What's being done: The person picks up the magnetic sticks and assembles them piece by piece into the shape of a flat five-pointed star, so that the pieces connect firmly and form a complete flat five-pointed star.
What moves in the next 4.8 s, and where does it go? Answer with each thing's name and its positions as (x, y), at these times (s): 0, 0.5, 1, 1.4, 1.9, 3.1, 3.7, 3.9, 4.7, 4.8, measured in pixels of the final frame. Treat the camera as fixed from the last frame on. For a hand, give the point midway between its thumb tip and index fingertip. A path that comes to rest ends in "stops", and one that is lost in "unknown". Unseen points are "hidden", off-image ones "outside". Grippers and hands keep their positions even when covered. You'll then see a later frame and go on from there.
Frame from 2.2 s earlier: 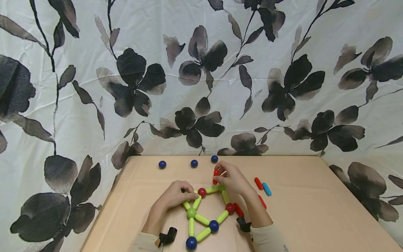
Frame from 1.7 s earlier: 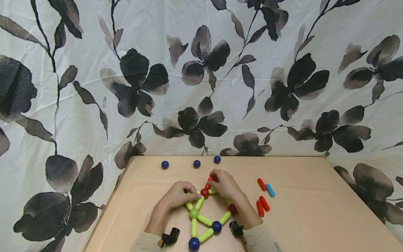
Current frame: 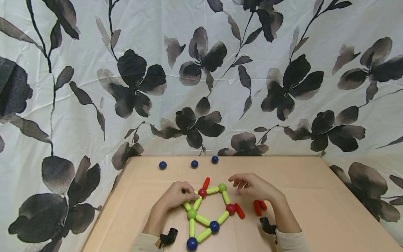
red magnetic stick: (240, 211) (240, 211) (241, 207) (239, 194) (238, 186) (215, 178) stops
left hand: (195, 199) (195, 199) (195, 198) (195, 198) (196, 197) (194, 199) (194, 199) (194, 198) (167, 164) (171, 165)
right hand: (230, 188) (235, 201) (235, 206) (236, 197) (235, 190) (212, 178) (211, 181) unknown

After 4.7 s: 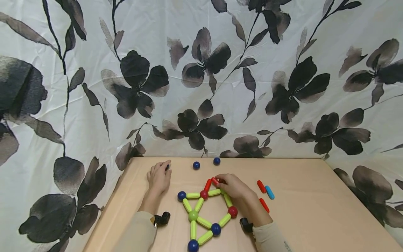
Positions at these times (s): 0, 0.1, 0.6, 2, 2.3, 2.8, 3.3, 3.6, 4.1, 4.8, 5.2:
green magnetic stick-and-ball star frame: (210, 214) (210, 214) (210, 214) (210, 214) (211, 217) (209, 214) (216, 210) stops
red magnetic stick: (208, 185) (208, 185) (208, 185) (208, 185) (207, 187) (202, 186) (193, 196) (193, 200) stops
red magnetic stick: (215, 182) (215, 183) (215, 184) (217, 185) (217, 185) (211, 182) (198, 187) stops
dark blue magnetic ball: (167, 167) (169, 169) (205, 171) (209, 178) (209, 179) (202, 177) (187, 188) (185, 189) stops
left hand: (169, 165) (173, 167) (208, 173) (198, 197) (197, 199) (193, 199) (194, 211) (195, 189) stops
right hand: (214, 184) (214, 184) (214, 186) (223, 192) (229, 208) (224, 208) (223, 191) (223, 192) (227, 189) (253, 181) (265, 190)

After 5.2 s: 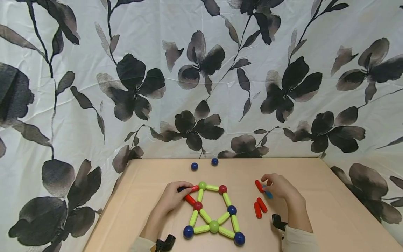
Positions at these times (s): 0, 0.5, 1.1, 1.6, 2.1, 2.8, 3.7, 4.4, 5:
light blue magnetic stick: (268, 193) (268, 190) (236, 174) (219, 178) stops
red magnetic stick: (259, 186) (259, 186) (259, 186) (259, 186) (259, 186) (259, 186) (259, 186) (244, 173) (211, 175)
right hand: (262, 187) (265, 191) (233, 173) (216, 178) (216, 177) (235, 169) (254, 178) (242, 171) (210, 173)

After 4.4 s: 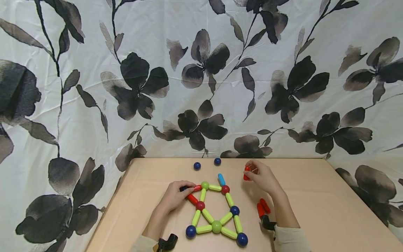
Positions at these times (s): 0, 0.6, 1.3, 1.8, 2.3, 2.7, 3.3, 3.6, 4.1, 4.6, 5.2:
red magnetic stick: (193, 200) (193, 200) (193, 200) (193, 200) (193, 200) (193, 200) (193, 200) (192, 200) (195, 210) (201, 227) (200, 228)
red magnetic stick: (197, 188) (197, 188) (197, 188) (197, 188) (197, 188) (197, 188) (197, 188) (197, 188) (191, 199) (191, 219) (190, 220)
dark blue magnetic ball: (183, 189) (183, 189) (183, 189) (183, 189) (183, 189) (183, 189) (183, 189) (183, 189) (183, 208) (190, 234) (188, 235)
light blue magnetic stick: (222, 180) (222, 180) (222, 180) (222, 180) (222, 180) (222, 180) (222, 180) (221, 181) (208, 178) (194, 188) (193, 189)
red magnetic stick: (247, 174) (214, 175) (211, 179) (211, 179) (211, 179) (211, 179) (211, 179) (211, 179) (200, 181) (188, 196) (186, 198)
dark blue magnetic ball: (217, 162) (217, 162) (217, 162) (216, 163) (218, 164) (216, 171) (216, 173) (216, 172) (201, 172) (183, 187) (179, 188)
left hand: (195, 188) (194, 188) (194, 189) (194, 189) (194, 189) (194, 189) (194, 189) (194, 188) (192, 194) (184, 182) (188, 188)
right hand: (245, 172) (213, 173) (211, 176) (213, 163) (213, 168) (213, 173) (222, 191) (228, 213) (230, 195) (224, 191) (239, 187)

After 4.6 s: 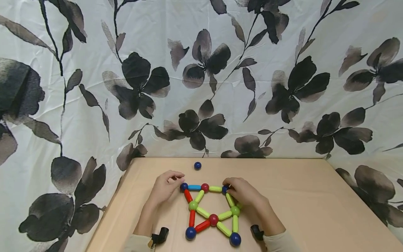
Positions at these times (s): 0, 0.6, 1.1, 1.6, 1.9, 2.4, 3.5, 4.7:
red magnetic stick: hidden (266, 207) (266, 207) (269, 200) (265, 191) (231, 176) (220, 183) (220, 183)
right hand: (225, 191) (240, 186) (262, 201) (266, 201) (261, 191) (227, 175) (222, 176) (254, 195)

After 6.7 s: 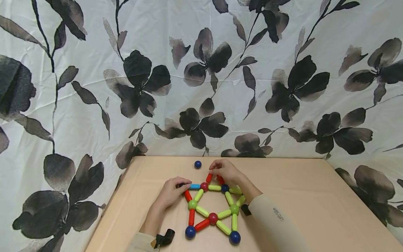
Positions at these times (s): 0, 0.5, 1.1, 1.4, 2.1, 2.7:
dark blue magnetic ball: (198, 165) (198, 165) (198, 165) (197, 165) (215, 168) hidden
right hand: (208, 173) (209, 176) (207, 170) (196, 166) (211, 172) unknown

